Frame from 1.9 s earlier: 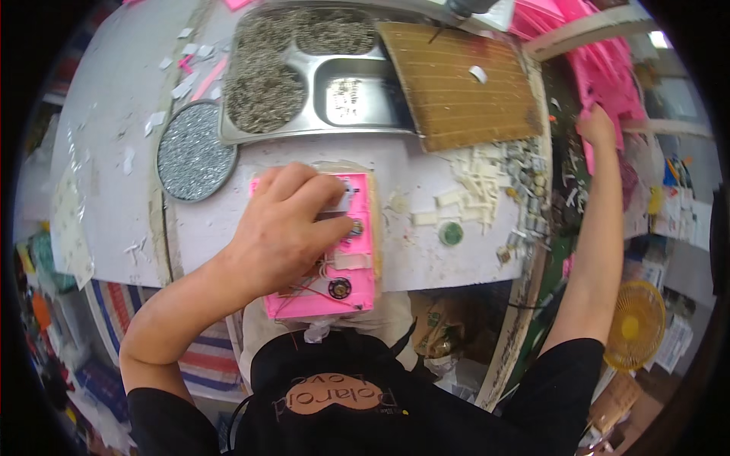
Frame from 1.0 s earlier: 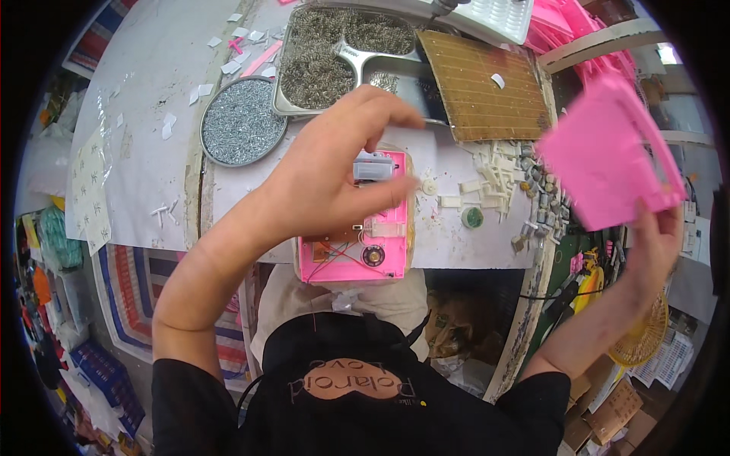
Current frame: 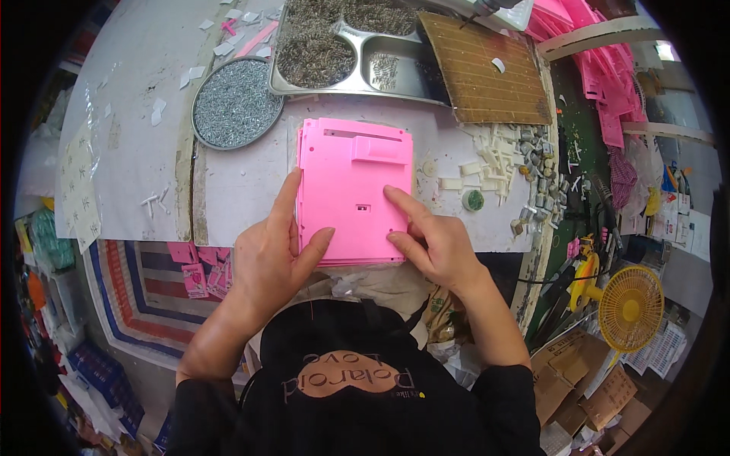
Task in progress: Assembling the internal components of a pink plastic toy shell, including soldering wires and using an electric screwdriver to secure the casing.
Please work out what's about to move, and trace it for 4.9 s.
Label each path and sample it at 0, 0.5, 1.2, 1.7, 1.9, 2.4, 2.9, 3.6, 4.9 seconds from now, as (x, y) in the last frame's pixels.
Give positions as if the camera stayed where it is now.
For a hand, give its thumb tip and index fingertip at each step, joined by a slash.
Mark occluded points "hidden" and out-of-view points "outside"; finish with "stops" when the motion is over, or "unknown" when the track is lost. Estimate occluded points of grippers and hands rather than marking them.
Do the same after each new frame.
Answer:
left hand: (325, 234)/(291, 174) (317, 262)/(303, 189) (265, 201)/(271, 171) (227, 114)/(223, 114) (244, 120)/(241, 117) (306, 158)/(295, 157) (277, 130)/(257, 126) (244, 108)/(237, 103) (244, 139)/(241, 131)
right hand: (390, 239)/(390, 187) (397, 238)/(385, 189) (409, 239)/(389, 192) (255, 96)/(248, 89) (257, 79)/(258, 71) (417, 126)/(420, 125) (396, 140)/(403, 137) (278, 80)/(279, 71) (227, 87)/(225, 83)

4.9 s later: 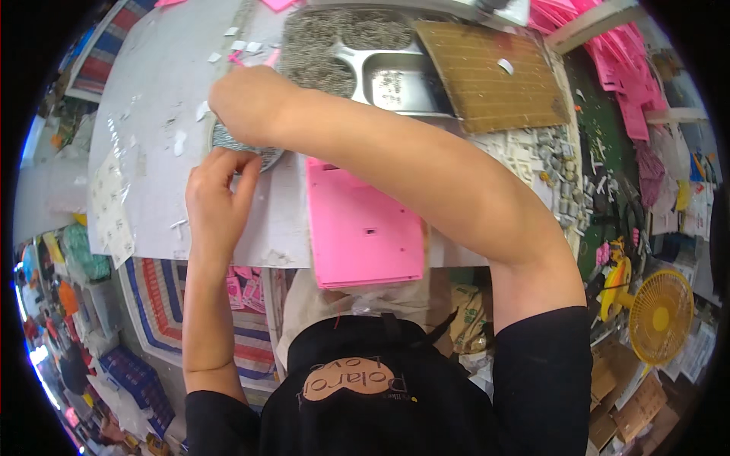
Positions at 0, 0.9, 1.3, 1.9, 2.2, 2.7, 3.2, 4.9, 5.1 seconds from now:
gray electric screwdriver: hidden hidden hidden (415, 13) (388, 304) (349, 293) (481, 243) (479, 321) (473, 326)
left hand: (259, 168)/(255, 161) (245, 139)/(234, 146) (273, 207)/(261, 211) (371, 282)/(360, 268) (371, 282)/(356, 268) (372, 277)/(354, 260) (253, 138)/(250, 134) (377, 272)/(368, 264) (372, 265)/(364, 258)
right hand: (238, 119)/(237, 116) (415, 249)/(414, 238) (410, 261)/(409, 239) outside (470, 369)/(469, 292) (446, 363)/(427, 286) (476, 265)/(505, 188) (416, 324)/(439, 303) (403, 314)/(427, 297)

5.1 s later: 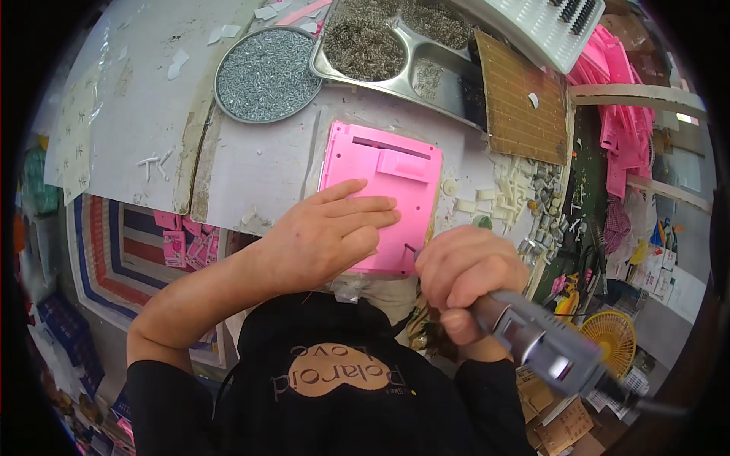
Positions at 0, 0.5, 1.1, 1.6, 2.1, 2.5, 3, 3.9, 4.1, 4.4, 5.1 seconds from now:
gray electric screwdriver: (530, 336) (567, 250) (581, 136) (592, 280) (533, 89) (467, 75) (488, 130) (517, 293) (467, 284) (424, 308) (534, 381)
left hand: (365, 253)/(362, 244) (367, 255)/(371, 241) (371, 255)/(368, 248) (358, 244)/(355, 237) (331, 228)/(311, 235) (343, 243)/(319, 255) (342, 241)/(325, 247) (318, 216)/(328, 192) (260, 92)/(259, 79) (263, 70)/(257, 71) (328, 276)/(322, 261)
right hand: (437, 317)/(458, 302) (475, 251)/(495, 229) (520, 138)/(512, 121) (520, 353)/(517, 283) (444, 82)/(443, 65) (329, 82)/(362, 81) (319, 135)/(349, 123) (395, 343)/(401, 229) (318, 294)/(343, 238) (275, 272)/(304, 256) (448, 426)/(446, 365)

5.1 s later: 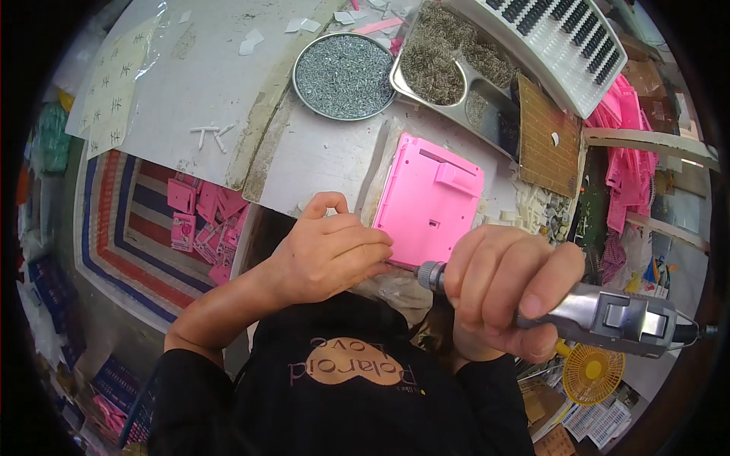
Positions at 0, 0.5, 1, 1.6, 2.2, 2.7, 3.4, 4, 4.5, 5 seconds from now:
pink toy shell with circuit board: hidden hidden hidden hidden (422, 264) (210, 257) hidden hidden hidden hidden
pink plastic back cover: (428, 205) (428, 205) (428, 205) (431, 203) (445, 206) (212, 252) hidden hidden hidden hidden
gray electric screwdriver: (587, 310) (519, 317) (603, 319) (615, 258) (647, 317) (658, 247) (658, 139) (661, 156) hidden hidden
pink toy shell with circuit board: hidden hidden hidden hidden hidden hidden outside outside (356, 199) (437, 218)
left hand: (380, 268)/(382, 252) (359, 266)/(402, 228) (358, 251)/(400, 224) (406, 245)/(436, 228) (428, 177)/(443, 151) (189, 260)/(185, 276) outside outside (347, 318)/(356, 213) (388, 285)/(412, 267)
right hand: (532, 359)/(535, 307) (436, 323)/(452, 287) (451, 317)/(456, 290) (534, 221)/(535, 219) (607, 301)/(608, 271) (611, 234)/(603, 214) (618, 196)/(611, 199) (617, 199)/(637, 192) (326, 289)/(347, 192) (479, 230)/(460, 223)

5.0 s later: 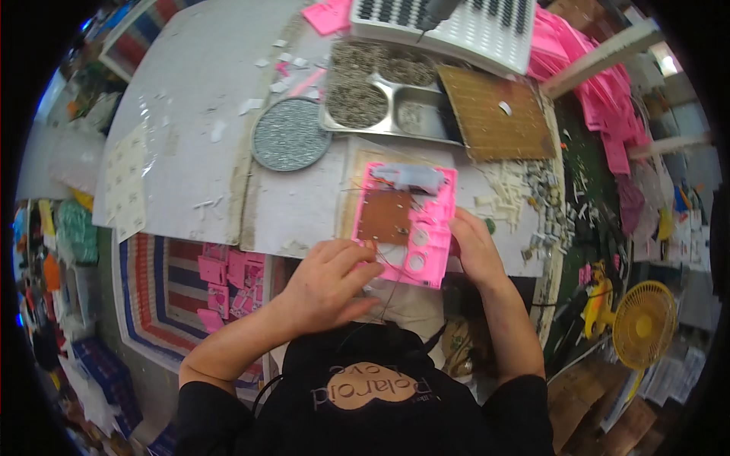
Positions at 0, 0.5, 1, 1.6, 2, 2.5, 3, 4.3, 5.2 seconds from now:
pink toy shell with circuit board: (401, 223) (388, 209) (394, 207) (398, 205) (397, 207) (399, 207) (400, 204) (395, 205) (394, 208)
left hand: (370, 293)/(381, 270) (356, 269)/(364, 259) (370, 265)/(376, 253) (389, 222)/(401, 206) (384, 222)/(395, 210) (385, 221)/(396, 208) (386, 230)/(401, 217) (329, 305)/(325, 300) (341, 277)/(344, 266)
right hand: (446, 222)/(431, 222) (431, 206)/(439, 208) (423, 208)/(429, 205) (419, 209)/(421, 200) (415, 202)/(413, 191) (419, 203)/(417, 195) (432, 217)/(422, 201) (350, 276)/(355, 253) (478, 105)/(482, 99)

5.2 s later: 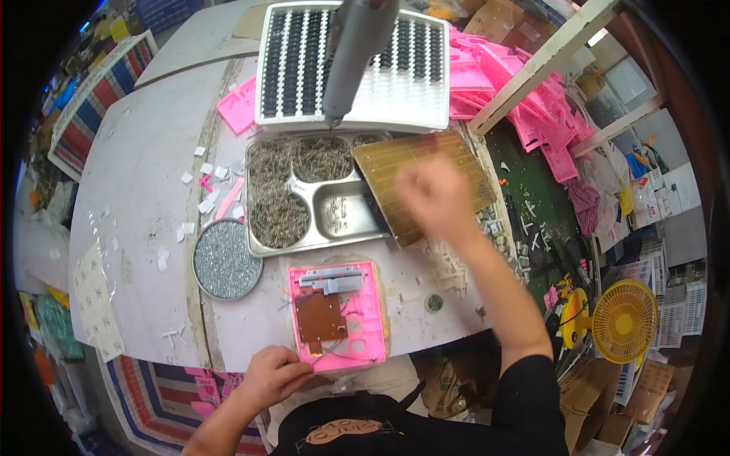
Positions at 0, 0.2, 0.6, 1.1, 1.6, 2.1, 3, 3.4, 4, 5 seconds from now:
white plastic plunger piece: (411, 295) (411, 295) (411, 295) (411, 295) (411, 295) (408, 295) (422, 334) (377, 370) (416, 353) (428, 329)
small metal spring: hidden hidden hidden hidden hidden hidden hidden (357, 368) (393, 357) (406, 325)
left hand: (311, 378)/(309, 369) (309, 380)/(310, 371) (312, 374)/(309, 366) (311, 373)/(309, 365) (309, 374)/(308, 365) (308, 384)/(306, 369) (347, 282)/(352, 264) (337, 363)/(335, 353) (365, 333)/(363, 320) (366, 316)/(361, 312)
right hand: (402, 188)/(405, 181) (425, 83)/(423, 75) (456, 70)/(460, 60) (367, 341)/(361, 338) (366, 351)/(361, 343) (406, 310)/(398, 289) (420, 346)/(426, 323) (381, 379)/(385, 365) (411, 369)/(418, 346) (426, 339)/(431, 320)

